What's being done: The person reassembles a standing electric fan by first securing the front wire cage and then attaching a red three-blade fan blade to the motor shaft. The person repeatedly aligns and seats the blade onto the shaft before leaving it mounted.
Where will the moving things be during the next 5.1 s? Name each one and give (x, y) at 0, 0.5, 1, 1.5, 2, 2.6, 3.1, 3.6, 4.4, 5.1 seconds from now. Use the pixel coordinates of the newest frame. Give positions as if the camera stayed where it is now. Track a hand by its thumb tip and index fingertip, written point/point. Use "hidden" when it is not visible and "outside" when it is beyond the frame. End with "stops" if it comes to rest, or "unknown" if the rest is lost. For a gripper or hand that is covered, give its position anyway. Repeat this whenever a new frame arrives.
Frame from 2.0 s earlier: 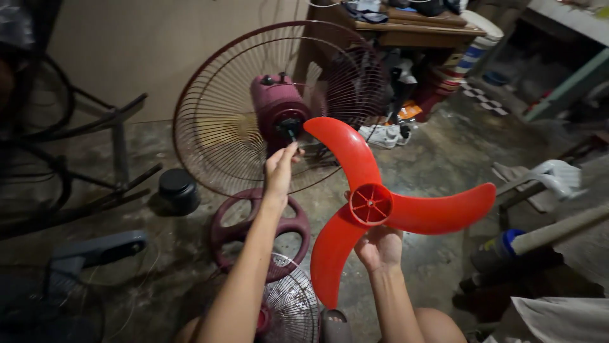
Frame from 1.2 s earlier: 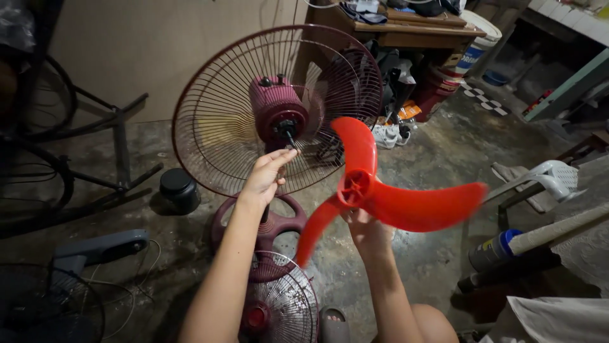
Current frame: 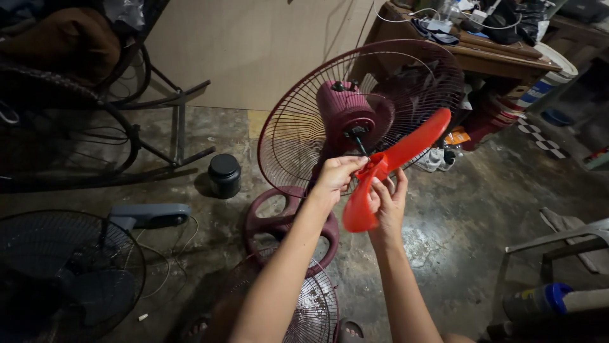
red three-blade fan propeller: (375, 167) (377, 166) (378, 162) (375, 160) (373, 148) (376, 163) (374, 145) (375, 161) (370, 159) (419, 203)
left hand: (361, 159)/(365, 162) (366, 160)/(368, 160) (363, 158)/(368, 157) (327, 142)/(333, 144) (296, 147)/(303, 148) (309, 143)/(314, 148) (292, 141)/(297, 150) (293, 143)/(297, 155) (292, 148)/(296, 158) (362, 160)/(368, 167)
right hand: (378, 182)/(395, 163) (382, 179)/(392, 164) (376, 173)/(391, 161) (368, 164)/(390, 160) (362, 148)/(388, 144) (363, 169)/(389, 160) (362, 152)/(387, 140) (364, 164)/(388, 158) (361, 160)/(383, 157) (438, 213)/(434, 195)

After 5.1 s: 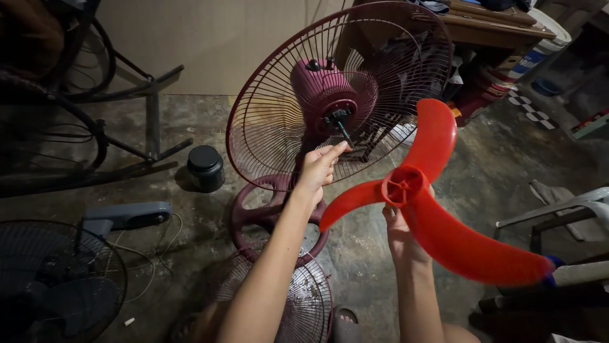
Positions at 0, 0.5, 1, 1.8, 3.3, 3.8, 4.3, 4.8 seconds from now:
red three-blade fan propeller: (404, 187) (445, 214) (472, 221) (413, 189) (356, 149) (356, 150) (352, 140) (351, 142)
left hand: (343, 144)/(350, 151) (348, 150)/(354, 152) (346, 148)/(352, 151) (345, 147)/(353, 150) (336, 149)/(334, 150) (323, 151)/(318, 157) (216, 127)/(195, 136) (250, 135)/(236, 119)
right hand: (424, 198)/(420, 178) (478, 220)/(451, 192) (511, 218)/(469, 193) (410, 198)/(415, 170) (344, 165)/(369, 139) (345, 165)/(370, 139) (337, 153)/(366, 130) (338, 154)/(367, 131)

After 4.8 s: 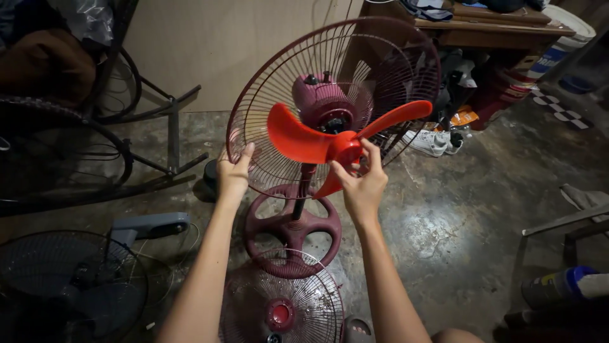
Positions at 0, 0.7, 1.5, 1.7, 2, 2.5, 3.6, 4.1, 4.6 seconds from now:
left hand: (253, 145)/(240, 131) (249, 146)/(242, 132) (250, 145)/(243, 131) (249, 144)/(244, 132) (251, 146)/(242, 131) (251, 145)/(249, 140) (253, 144)/(250, 135) stops
right hand: (334, 160)/(360, 137) (332, 158)/(355, 129) (329, 155)/(355, 139) (329, 148)/(355, 132) (333, 163)/(358, 140) (333, 154)/(354, 124) (336, 161)/(361, 150) (340, 169)/(367, 147) (339, 165)/(365, 144)

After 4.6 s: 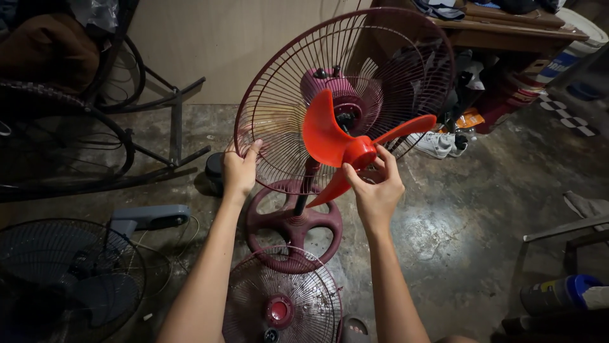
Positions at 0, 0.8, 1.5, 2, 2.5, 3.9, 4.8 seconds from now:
red three-blade fan propeller: (360, 152) (413, 209) (427, 236) (416, 236) (418, 237) (446, 269) (437, 263)
maroon standing fan with rear wire cage: (344, 114) (368, 129) stops
left hand: (259, 141)/(253, 129) (369, 239)/(347, 190) (438, 271)/(428, 219) (428, 276)/(414, 218) (433, 278)/(422, 220) (451, 311)/(445, 245) (447, 306)/(435, 239)
right hand: (347, 165)/(374, 145) (441, 205)/(404, 199) (449, 221)/(421, 213) (444, 236)/(408, 211) (448, 232)/(407, 198) (458, 259)/(413, 225) (454, 253)/(411, 223)

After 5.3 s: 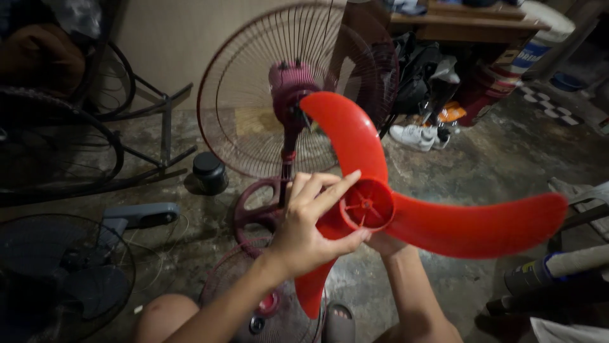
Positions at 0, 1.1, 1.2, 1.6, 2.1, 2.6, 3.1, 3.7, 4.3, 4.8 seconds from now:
red three-blade fan propeller: (366, 205) (394, 174) (395, 173) (373, 164) (363, 161) (364, 156) (364, 157) (353, 152) (339, 151) (367, 152)
left hand: (367, 237)/(356, 172) (302, 142)/(308, 144) (305, 141)/(312, 142) (305, 133)/(314, 136) (308, 135)/(316, 139) (313, 134)/(315, 138) (315, 131)/(311, 138) (310, 136)/(318, 138) stops
right hand: (389, 196)/(360, 182) (407, 162)/(401, 155) (399, 156)/(395, 147) (378, 163)/(380, 149) (362, 169)/(377, 149) (356, 166)/(377, 146) (358, 166)/(376, 146) (349, 163)/(368, 143) (338, 163)/(353, 138) (395, 157)/(375, 146)

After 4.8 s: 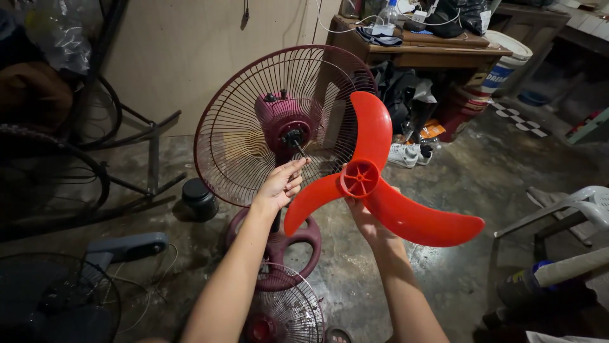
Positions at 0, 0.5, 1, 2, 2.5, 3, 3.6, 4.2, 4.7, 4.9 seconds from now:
red three-blade fan propeller: (360, 178) (319, 176) (319, 163) (308, 154) (312, 155) (314, 158) (310, 152) (313, 150) (318, 153) (316, 157)
left hand: (300, 160)/(307, 161) (309, 163)/(315, 163) (311, 161)/(318, 163) (294, 157)/(305, 162) (297, 157)/(312, 156) (308, 156)/(315, 157) (300, 154)/(311, 157) (299, 153)/(314, 150) (305, 154)/(320, 152) (301, 159)/(315, 157)
right hand: (388, 183)/(367, 172) (323, 191)/(338, 165) (309, 175)/(332, 156) (298, 162)/(318, 142) (302, 161)/(321, 143) (304, 166)/(323, 146) (300, 164)/(318, 142) (303, 159)/(321, 138) (310, 160)/(328, 142) (308, 163)/(326, 147)

